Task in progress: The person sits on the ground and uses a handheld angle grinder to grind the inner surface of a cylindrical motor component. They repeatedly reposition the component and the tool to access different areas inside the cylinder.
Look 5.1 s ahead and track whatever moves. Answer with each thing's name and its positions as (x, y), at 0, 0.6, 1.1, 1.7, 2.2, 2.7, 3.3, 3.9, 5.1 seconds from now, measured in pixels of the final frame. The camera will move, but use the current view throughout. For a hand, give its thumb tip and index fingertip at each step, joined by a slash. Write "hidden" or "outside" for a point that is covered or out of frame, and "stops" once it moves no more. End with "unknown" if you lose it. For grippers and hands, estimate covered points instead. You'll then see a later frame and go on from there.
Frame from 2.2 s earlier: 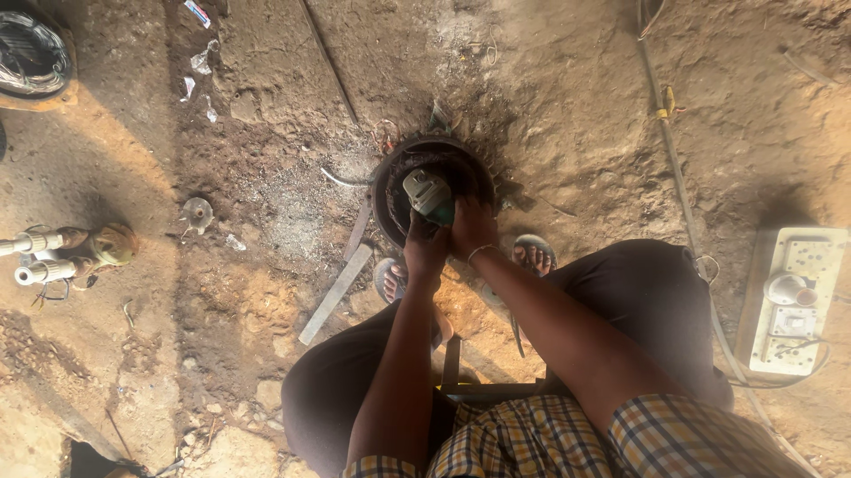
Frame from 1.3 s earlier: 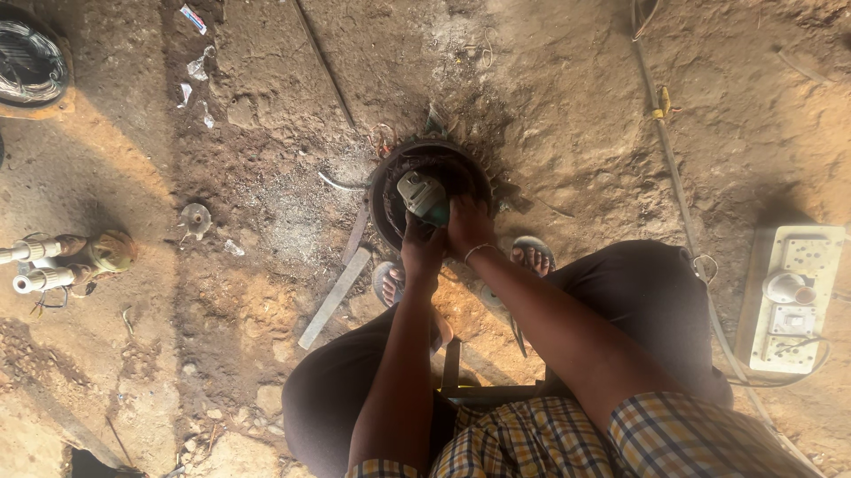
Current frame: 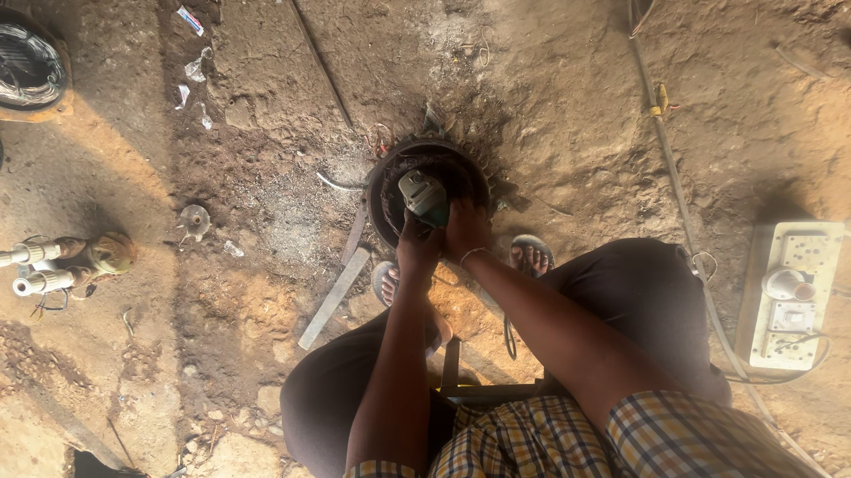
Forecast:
left hand: (442, 227)/(411, 202) (440, 226)/(409, 200) (441, 227)/(413, 201) (450, 228)/(418, 200) (450, 226)/(421, 199) (449, 227)/(417, 199) (452, 210)/(411, 188) (457, 204)/(428, 185) (449, 221)/(416, 195)
right hand: (440, 227)/(450, 202) (439, 224)/(448, 198) (436, 229)/(449, 205) (445, 221)/(454, 200) (448, 223)/(456, 200) (447, 224)/(456, 201) (442, 204)/(449, 186) (435, 204)/(448, 185) (448, 217)/(456, 193)

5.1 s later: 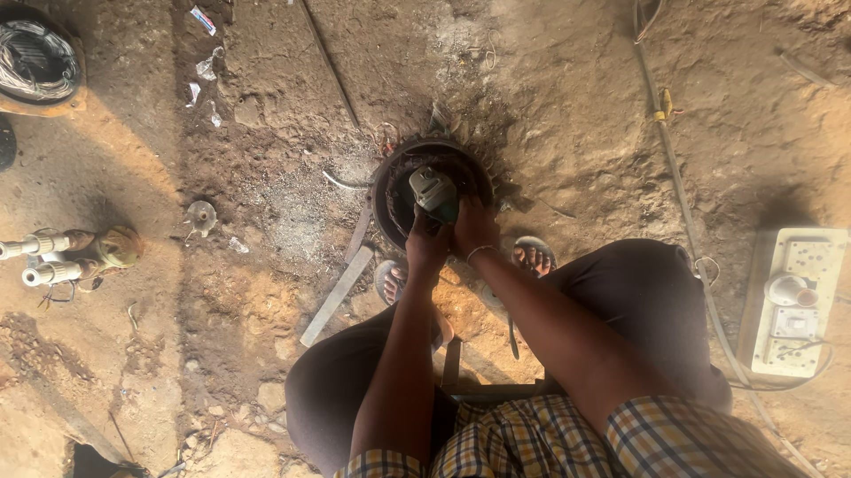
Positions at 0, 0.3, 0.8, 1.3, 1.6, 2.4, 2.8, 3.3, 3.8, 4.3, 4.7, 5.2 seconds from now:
green angle grinder: (437, 200) (437, 200) (438, 201) (437, 200) (439, 200) (569, 159) (745, 66) (646, 181) stops
dark cylindrical motor housing: (432, 193) (432, 193) (432, 193) (432, 193) (432, 193) (432, 193) (432, 193) (432, 193) (432, 193) (427, 199) (452, 198) (415, 206)
left hand: (451, 220)/(418, 194) (451, 221)/(420, 194) (452, 223)/(423, 194) (452, 220)/(424, 194) (452, 219)/(433, 194) (591, 239)/(560, 188) (530, 199)/(516, 138) (282, 317)/(257, 301) (314, 233)/(290, 214) (385, 131)/(380, 137) (401, 136)/(405, 143) (350, 217)/(358, 216)
right hand: (451, 216)/(458, 193) (449, 217)/(457, 191) (450, 220)/(458, 193) (451, 218)/(458, 189) (448, 217)/(457, 193) (547, 165)/(563, 113) (694, 76)/(746, 32) (633, 197)/(641, 181) (652, 175)/(692, 169) (577, 86)/(570, 95) (559, 160)/(531, 166) (462, 85)/(469, 92)

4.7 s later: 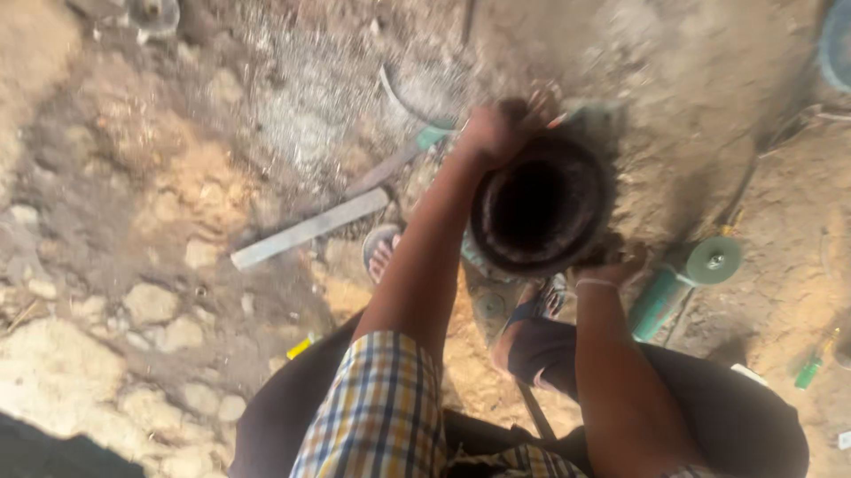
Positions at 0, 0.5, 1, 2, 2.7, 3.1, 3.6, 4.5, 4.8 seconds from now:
green angle grinder: (681, 281) (681, 281) (681, 281) (756, 233) (817, 236) (668, 260) (658, 256) (514, 194) (512, 192)
dark cylindrical motor housing: (539, 202) (511, 194) (496, 180) stops
left hand: (556, 106)/(535, 110) (420, 157)/(417, 155) (373, 211)/(358, 197) (711, 324)/(687, 246) (710, 322)/(681, 232) (612, 324)/(583, 275) (621, 323)/(590, 261) (531, 221)/(476, 191) (528, 219)/(475, 191)
right hand: (663, 231)/(628, 217) (653, 96)/(629, 100) (732, 259)/(755, 259) (704, 253)/(736, 222) outside/(810, 201) (724, 271)/(659, 231) (723, 277)/(642, 218) (520, 223)/(540, 211) (520, 218)/(537, 208)

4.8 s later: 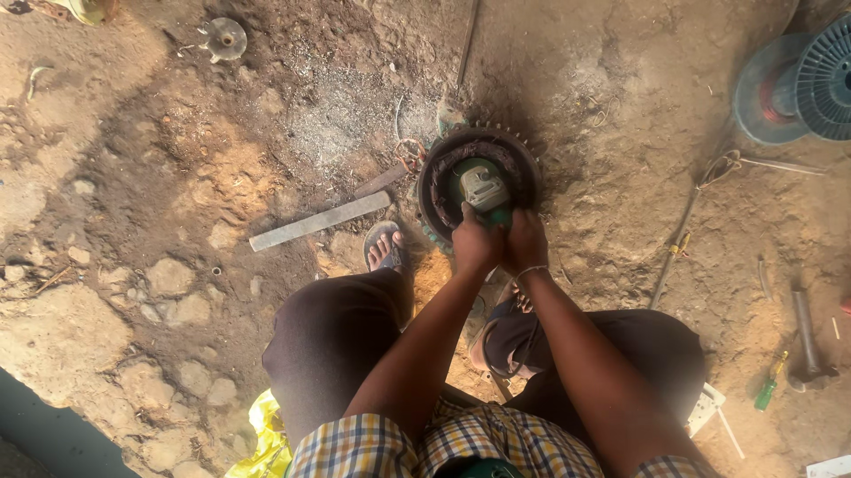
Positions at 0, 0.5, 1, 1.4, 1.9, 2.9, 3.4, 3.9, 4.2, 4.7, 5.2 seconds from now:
left hand: (502, 224)/(461, 201) (500, 225)/(459, 202) (499, 223)/(459, 200) (494, 219)/(454, 196) (489, 215)/(450, 192) (487, 213)/(448, 190) (488, 210)/(453, 191) (487, 206)/(465, 197) stops
right hand: (493, 214)/(506, 208) (495, 214)/(507, 207) (496, 213)/(506, 203) (493, 212)/(504, 200) (491, 213)/(501, 198) (493, 208)/(502, 191) (494, 205)/(502, 190) (486, 202)/(501, 184) stops

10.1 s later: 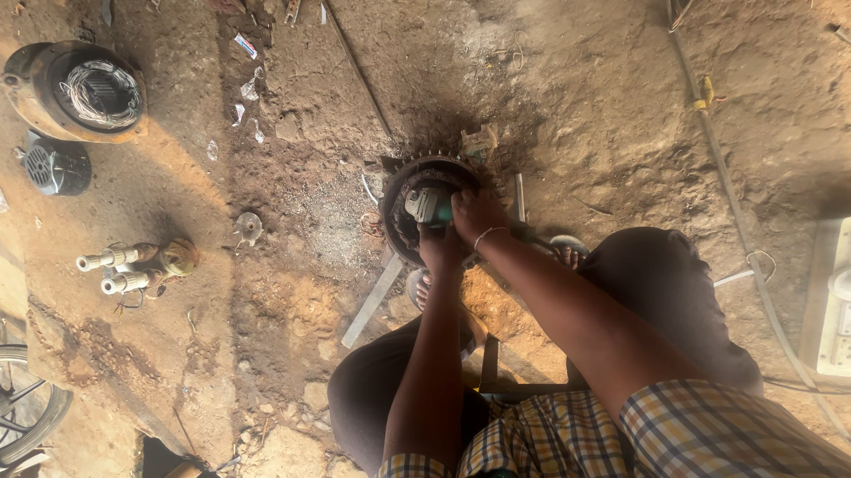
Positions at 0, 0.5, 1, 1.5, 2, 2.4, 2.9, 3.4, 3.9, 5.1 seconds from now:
left hand: (454, 212)/(436, 215) (453, 213)/(429, 213) (453, 212)/(430, 212) (455, 209)/(433, 212) (454, 213)/(428, 211) (455, 213)/(415, 204) (457, 213)/(412, 202) (457, 216)/(415, 203) (456, 211)/(423, 206) (456, 211)/(414, 200)

